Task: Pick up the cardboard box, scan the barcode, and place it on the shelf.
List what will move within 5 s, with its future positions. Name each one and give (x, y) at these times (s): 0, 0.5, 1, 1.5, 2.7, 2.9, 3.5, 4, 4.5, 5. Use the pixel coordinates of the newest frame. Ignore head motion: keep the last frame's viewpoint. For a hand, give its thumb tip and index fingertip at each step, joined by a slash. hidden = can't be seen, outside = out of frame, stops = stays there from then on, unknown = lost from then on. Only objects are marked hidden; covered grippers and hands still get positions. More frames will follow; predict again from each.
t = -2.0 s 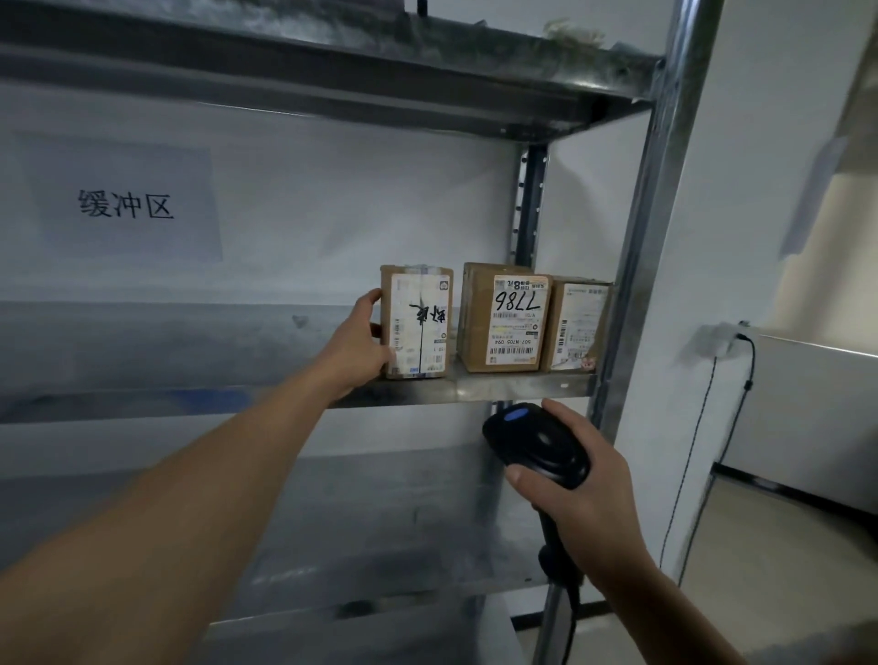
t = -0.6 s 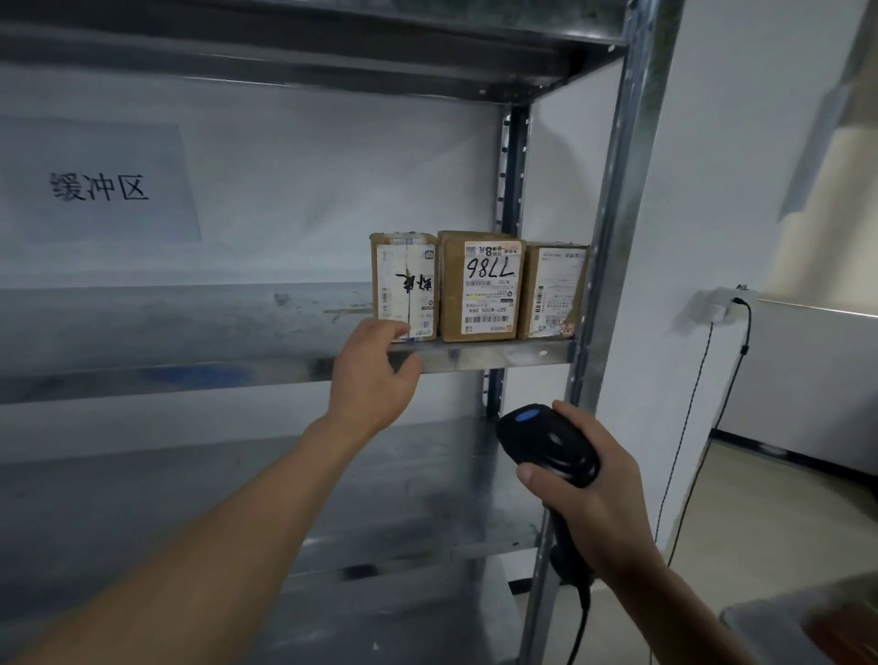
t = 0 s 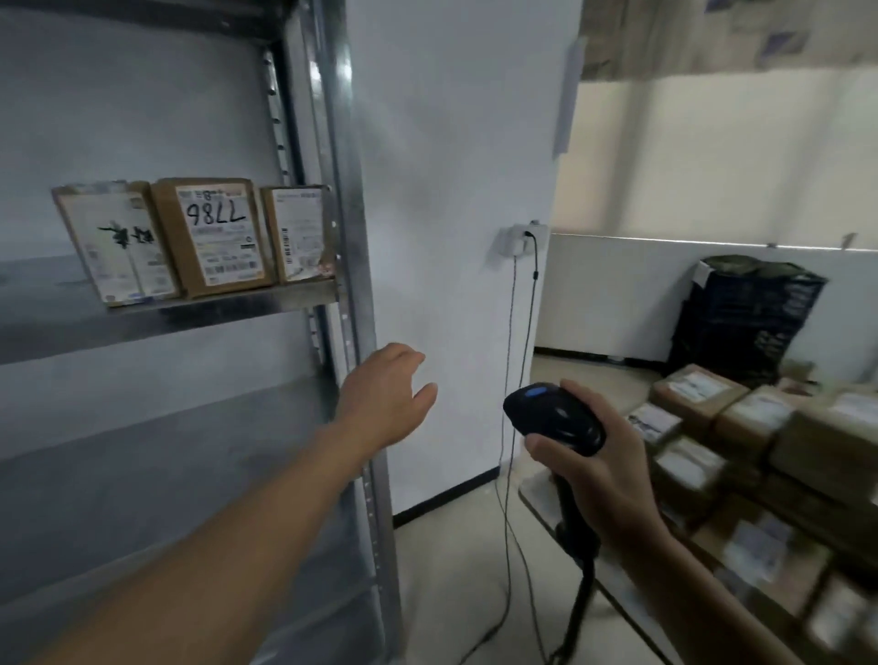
black handheld barcode scanner: (556, 425) (831, 490) (827, 449) (770, 434) (809, 451) (803, 449) (775, 440) (765, 423) (770, 426) (760, 423)
cardboard box with black handwriting on its label: (652, 425) (652, 425) (652, 425) (652, 425) (700, 426) (694, 430) (695, 423) (698, 393) (701, 384) (693, 380)
left hand: (433, 376)/(419, 346) (634, 430)/(608, 400) (662, 416)/(639, 412) (673, 435)/(639, 416) (715, 438)/(674, 410) (691, 429)/(673, 430) (677, 432)/(677, 424) (682, 416)/(670, 378) (686, 410)/(674, 367) (679, 407)/(668, 363)
right hand: (525, 447)/(549, 387) (786, 496)/(829, 442) (780, 446)/(835, 422) (735, 429)/(781, 417) (771, 446)/(822, 434) (771, 445)/(815, 432) (740, 434)/(785, 423) (735, 417)/(774, 410) (739, 422)/(778, 410) (726, 419)/(768, 407)

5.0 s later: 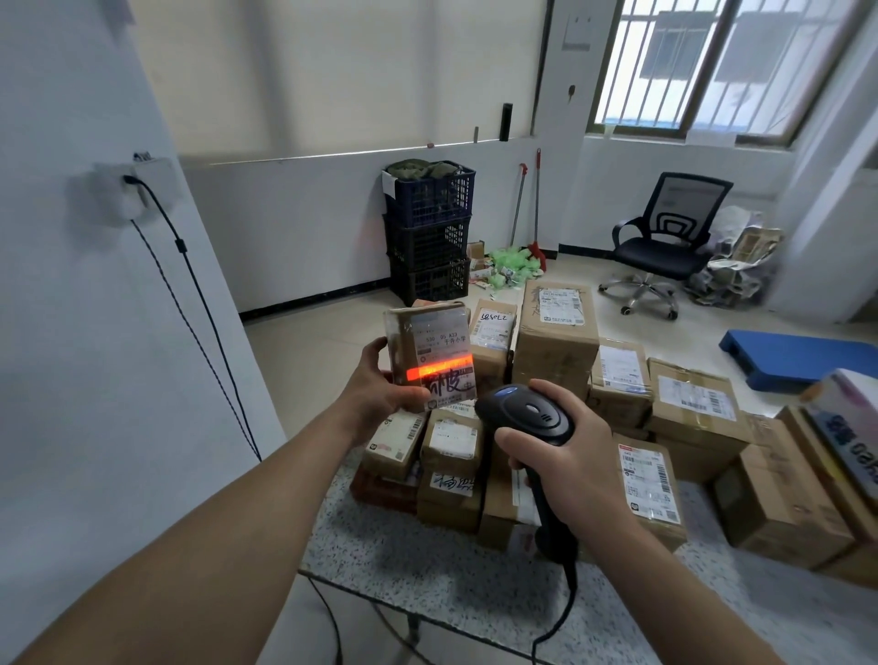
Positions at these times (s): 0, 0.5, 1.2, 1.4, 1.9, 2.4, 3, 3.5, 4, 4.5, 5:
black handheld barcode scanner: (527, 418) (523, 428) (469, 506) (396, 629) hidden hidden hidden hidden hidden hidden hidden
cardboard box with black handwriting on its label: (431, 355) (426, 352) (315, 377) (192, 449) hidden hidden hidden hidden hidden hidden hidden
left hand: (429, 403)/(397, 339) (417, 405)/(390, 336) (295, 466)/(234, 361) (143, 618)/(15, 466) unknown
right hand: (497, 441)/(522, 383) (488, 455)/(520, 386) (427, 563)/(453, 441) outside/(366, 538) unknown

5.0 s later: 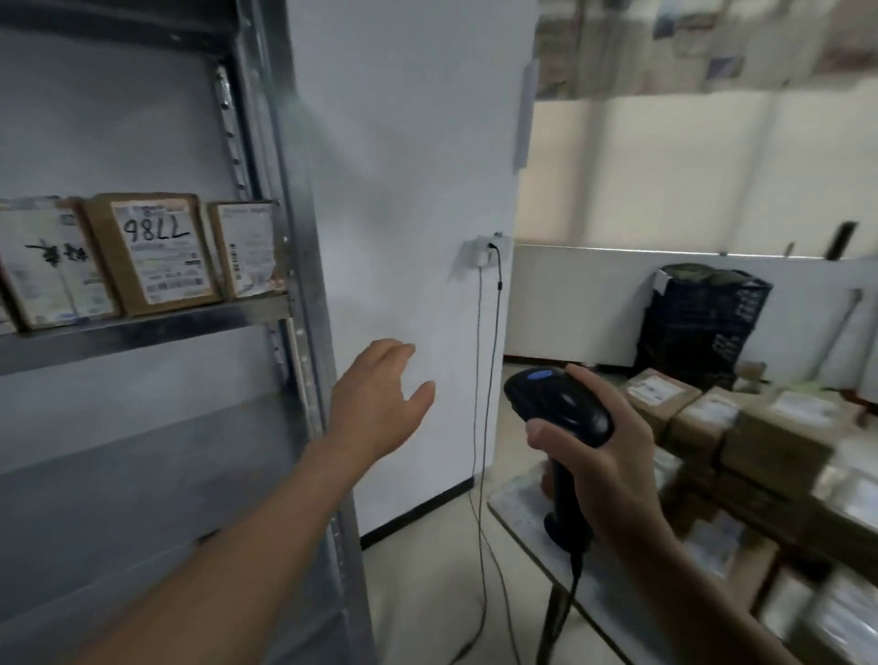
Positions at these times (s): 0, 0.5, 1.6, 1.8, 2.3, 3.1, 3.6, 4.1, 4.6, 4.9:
black handheld barcode scanner: (560, 410) (779, 440) (754, 448) (763, 449) (775, 456) (769, 452) (765, 458) (761, 470) (769, 492) (739, 494)
cardboard box with yellow-marked torn label: (646, 472) (646, 472) (670, 468) (678, 470) (674, 478) (681, 442) (677, 433) (667, 433) (650, 440) (619, 436)
left hand: (429, 375)/(408, 339) (612, 416)/(594, 392) (666, 483)/(642, 454) (675, 486)/(655, 457) (662, 482)/(645, 448) (677, 468)/(661, 419) (675, 464)/(656, 409) (665, 468)/(643, 409) (650, 476)/(617, 411) (619, 478)/(583, 408)
right hand: (525, 433)/(548, 374) (743, 444)/(783, 405) (726, 441)/(769, 436) (736, 444)/(778, 436) (748, 450)/(789, 441) (740, 445)/(778, 438) (735, 452)/(772, 442) (732, 466)/(767, 449) (737, 490)/(768, 464) (707, 498)/(736, 465)

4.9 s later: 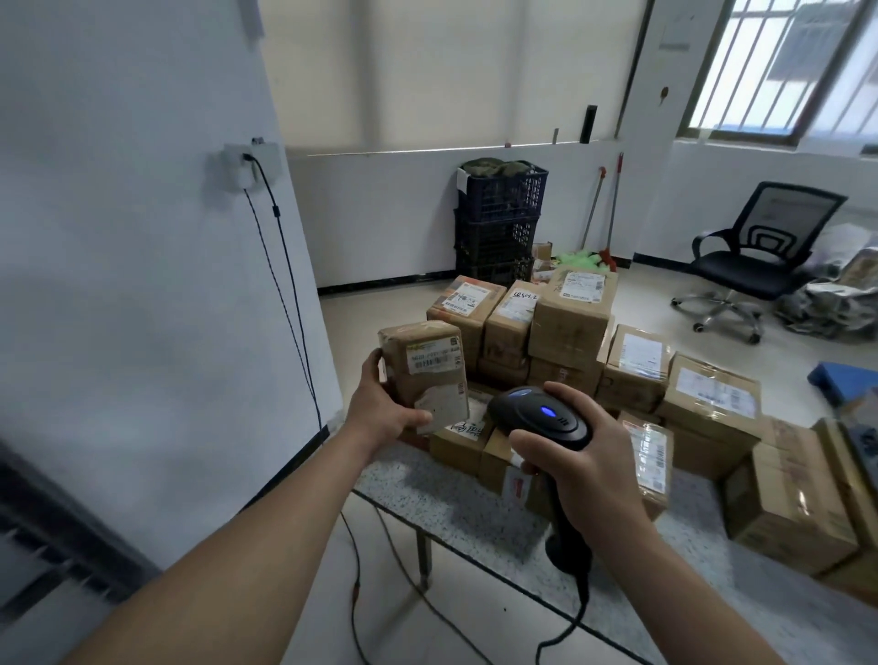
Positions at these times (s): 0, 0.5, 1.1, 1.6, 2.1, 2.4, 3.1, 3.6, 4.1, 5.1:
black handheld barcode scanner: (540, 422) (392, 487) outside hidden hidden hidden hidden hidden hidden outside
cardboard box with yellow-marked torn label: (427, 374) (306, 414) outside hidden hidden hidden hidden hidden hidden hidden
left hand: (434, 422)/(386, 351) (305, 461)/(266, 388) outside unknown
right hand: (511, 446)/(535, 385) (339, 527)/(404, 427) outside unknown

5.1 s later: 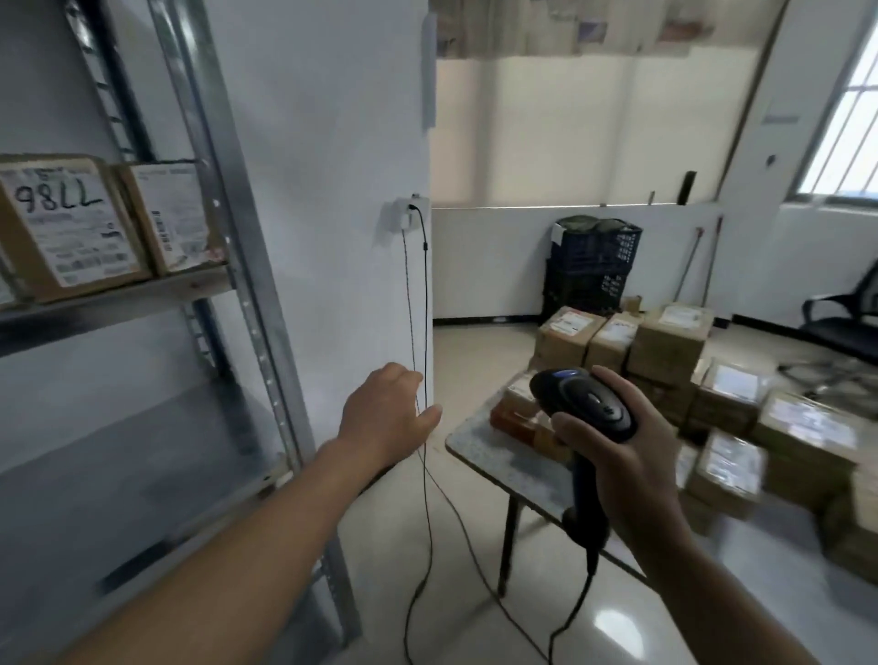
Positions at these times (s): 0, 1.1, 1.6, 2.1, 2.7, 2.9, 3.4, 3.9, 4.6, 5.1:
black handheld barcode scanner: (583, 407) (608, 353) (606, 364) (616, 372) (627, 375) (630, 377) (619, 368) (575, 350) (583, 332) (601, 349)
cardboard box with red-cornered cream label: (523, 394) (523, 394) (523, 394) (539, 387) (563, 396) (560, 399) (565, 379) (539, 330) (526, 307) (508, 310)
left hand: (438, 397)/(418, 368) (528, 378)/(514, 373) (539, 390)/(522, 383) (542, 401)/(526, 384) (571, 407)/(542, 388) (557, 403)/(548, 400) (548, 389)/(550, 366) (517, 327)/(538, 310) (501, 307)/(523, 284) (478, 309)/(501, 283)
right hand: (538, 428)/(582, 378) (587, 351)/(618, 339) (589, 360)/(612, 353) (603, 367)/(620, 364) (613, 370)/(634, 367) (615, 372)/(637, 370) (602, 365)/(625, 358) (556, 354)/(583, 331) (562, 338)/(581, 316) (573, 369)/(602, 326)

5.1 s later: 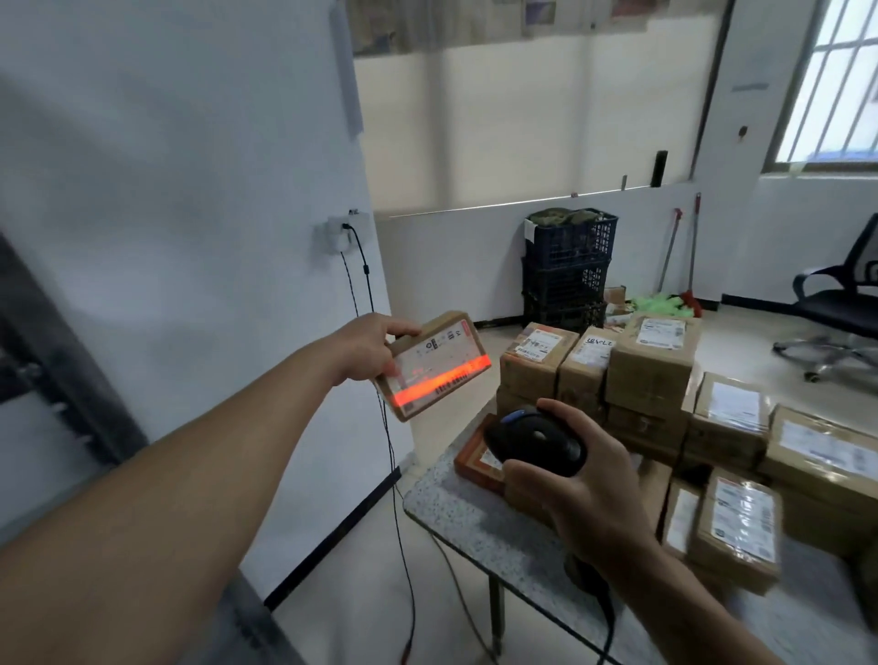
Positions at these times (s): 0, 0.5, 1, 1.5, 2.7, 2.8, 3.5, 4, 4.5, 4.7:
black handheld barcode scanner: (535, 444) (483, 465) (333, 524) outside hidden hidden hidden hidden hidden hidden
cardboard box with red-cornered cream label: (434, 365) (376, 383) (248, 416) (53, 465) hidden hidden hidden hidden hidden hidden
left hand: (388, 373)/(419, 331) (325, 395)/(359, 348) (190, 446)/(229, 376) outside/(14, 409) unknown
right hand: (499, 474)/(533, 411) (446, 503)/(472, 426) (292, 575)/(319, 476) outside unknown

